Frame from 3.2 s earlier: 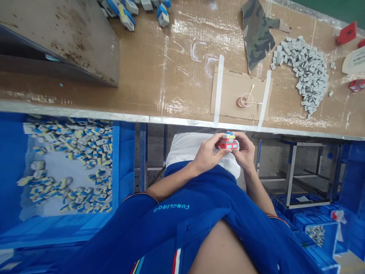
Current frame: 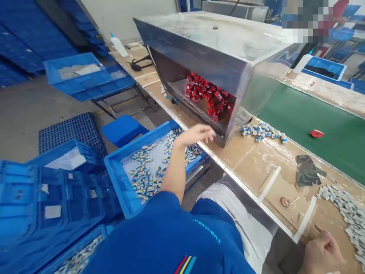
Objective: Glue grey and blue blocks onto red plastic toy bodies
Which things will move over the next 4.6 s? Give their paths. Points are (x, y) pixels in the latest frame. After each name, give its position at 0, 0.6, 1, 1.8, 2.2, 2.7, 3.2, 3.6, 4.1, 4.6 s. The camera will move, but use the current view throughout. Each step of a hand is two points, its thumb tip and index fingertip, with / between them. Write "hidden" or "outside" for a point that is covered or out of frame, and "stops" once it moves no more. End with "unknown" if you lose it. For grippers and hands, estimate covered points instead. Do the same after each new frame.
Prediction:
cotton swab: (297, 208) (297, 208) (297, 208) (297, 208) (297, 208) (296, 205) (299, 202) (302, 207) (304, 211) (288, 205)

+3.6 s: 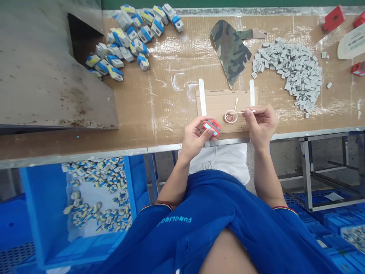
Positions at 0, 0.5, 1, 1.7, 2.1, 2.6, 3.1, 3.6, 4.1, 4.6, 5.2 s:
red plastic toy body: (213, 127) (214, 129) (213, 130) (214, 129) (213, 129) (212, 129) (214, 133) (213, 134) (212, 133) (216, 139) (220, 138)
cotton swab: (242, 112) (243, 120) (227, 129) (243, 118) (238, 117) stops
small grey block: hidden hidden hidden hidden hidden hidden (232, 137) (219, 134) (217, 135) (219, 141) (223, 141)
left hand: (215, 129)/(213, 120) (221, 132)/(214, 126) (223, 135)/(214, 127) (222, 134)/(212, 127) (219, 133)/(211, 127) (219, 135)/(212, 127) (218, 141)/(216, 126) (220, 144)/(219, 131) (219, 141)/(219, 129) (220, 148)/(222, 136) (222, 148)/(224, 133)
right hand: (245, 110)/(248, 114) (245, 119)/(251, 122) (226, 131)/(229, 133) (244, 120)/(247, 122) (243, 111)/(243, 96) (256, 77)/(251, 79) (233, 136)/(232, 129) (220, 134)/(219, 136) (220, 136)/(215, 140) (219, 143)/(225, 148) (224, 143)/(226, 147)

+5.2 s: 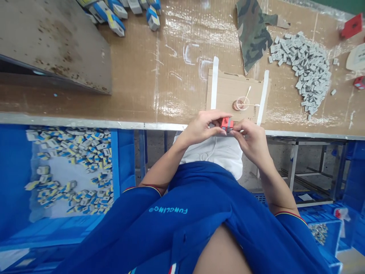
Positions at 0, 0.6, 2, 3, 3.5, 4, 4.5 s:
red plastic toy body: (227, 125) (225, 126) (225, 128) (225, 130) (225, 132) (226, 120) (225, 123)
small grey block: (230, 128) (228, 128) (228, 130) (229, 132) (223, 131) (222, 120) (223, 123)
left hand: (229, 135)/(232, 120) (229, 137)/(229, 127) (228, 137)/(230, 126) (227, 143)/(229, 124) (225, 145)/(233, 126) (227, 132)/(232, 115) (226, 132)/(233, 119)
right hand: (231, 131)/(233, 135) (229, 133)/(232, 139) (228, 137)/(235, 144) (230, 139)/(234, 145) (234, 140)/(232, 145) (256, 111)/(266, 98) (230, 129)/(230, 130)

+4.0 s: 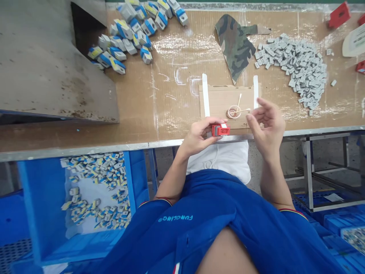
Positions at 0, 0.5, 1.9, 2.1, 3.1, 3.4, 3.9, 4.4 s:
red plastic toy body: (220, 130) (221, 133) (220, 132) (218, 132) (197, 132) (198, 128) (208, 129) (211, 129)
left hand: (223, 141)/(225, 124) (223, 141)/(228, 128) (222, 140)/(225, 127) (221, 141)/(222, 125) (194, 134)/(201, 124) (195, 131)/(200, 122) (210, 135)/(209, 124) (216, 136)/(214, 124)
right hand: (248, 117)/(255, 104) (226, 138)/(225, 139) (252, 117)/(254, 113) (257, 98)/(254, 98) (243, 144)/(252, 160) (255, 137)/(253, 151) (250, 116)/(251, 108) (244, 107)/(242, 107)

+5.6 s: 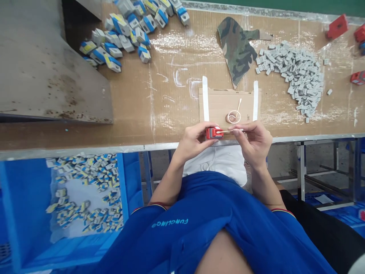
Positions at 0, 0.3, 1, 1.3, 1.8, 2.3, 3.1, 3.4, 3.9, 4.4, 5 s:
red plastic toy body: (214, 133) (214, 133) (214, 134) (213, 134) (213, 134) (213, 134) (147, 151) (139, 154) (173, 154) (198, 153) (203, 151)
cotton swab: (231, 131) (230, 132) (227, 132) (227, 133) (228, 136) (245, 115) (242, 118) stops
blue, yellow and grey block: (144, 53) (144, 53) (144, 53) (144, 53) (144, 53) (144, 53) (140, 50) (145, 55) (198, 146) (212, 155) (213, 147)
left hand: (219, 142)/(218, 128) (219, 142)/(218, 129) (220, 142)/(218, 129) (219, 142)/(218, 129) (218, 141)/(218, 130) (218, 142)/(216, 129) (151, 158)/(153, 142) (142, 162)/(145, 144) (173, 167)/(181, 138) (204, 167)/(205, 143) (212, 158)/(211, 142)
right hand: (232, 131)/(235, 130) (231, 133)/(234, 132) (227, 135)/(229, 135) (229, 136)/(230, 139) (229, 137)/(231, 139) (250, 116)/(250, 117) (143, 60)/(133, 48) (142, 69)/(137, 56) (194, 156)/(191, 133) (211, 164)/(211, 151) (208, 161)/(211, 140)

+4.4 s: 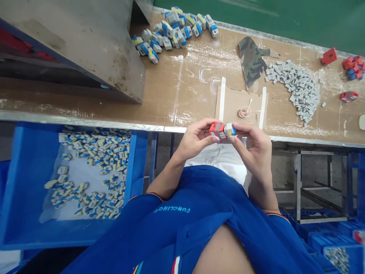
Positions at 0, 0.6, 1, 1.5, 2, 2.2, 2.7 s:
red plastic toy body: (217, 130) (220, 131) (231, 146) (231, 151) (224, 149) stops
blue, yellow and grey block: (230, 131) (229, 128) (235, 138) (237, 142) (228, 141) stops
left hand: (222, 141)/(223, 124) (229, 135)/(225, 128) (233, 157)/(234, 134) (232, 155)/(233, 136) (227, 151)/(226, 149) (228, 149)/(227, 150) (228, 148)/(226, 149)
right hand: (229, 138)/(230, 127) (222, 141)/(229, 121) (228, 150)/(238, 132) (229, 154)/(238, 137) (226, 150)/(228, 138) stops

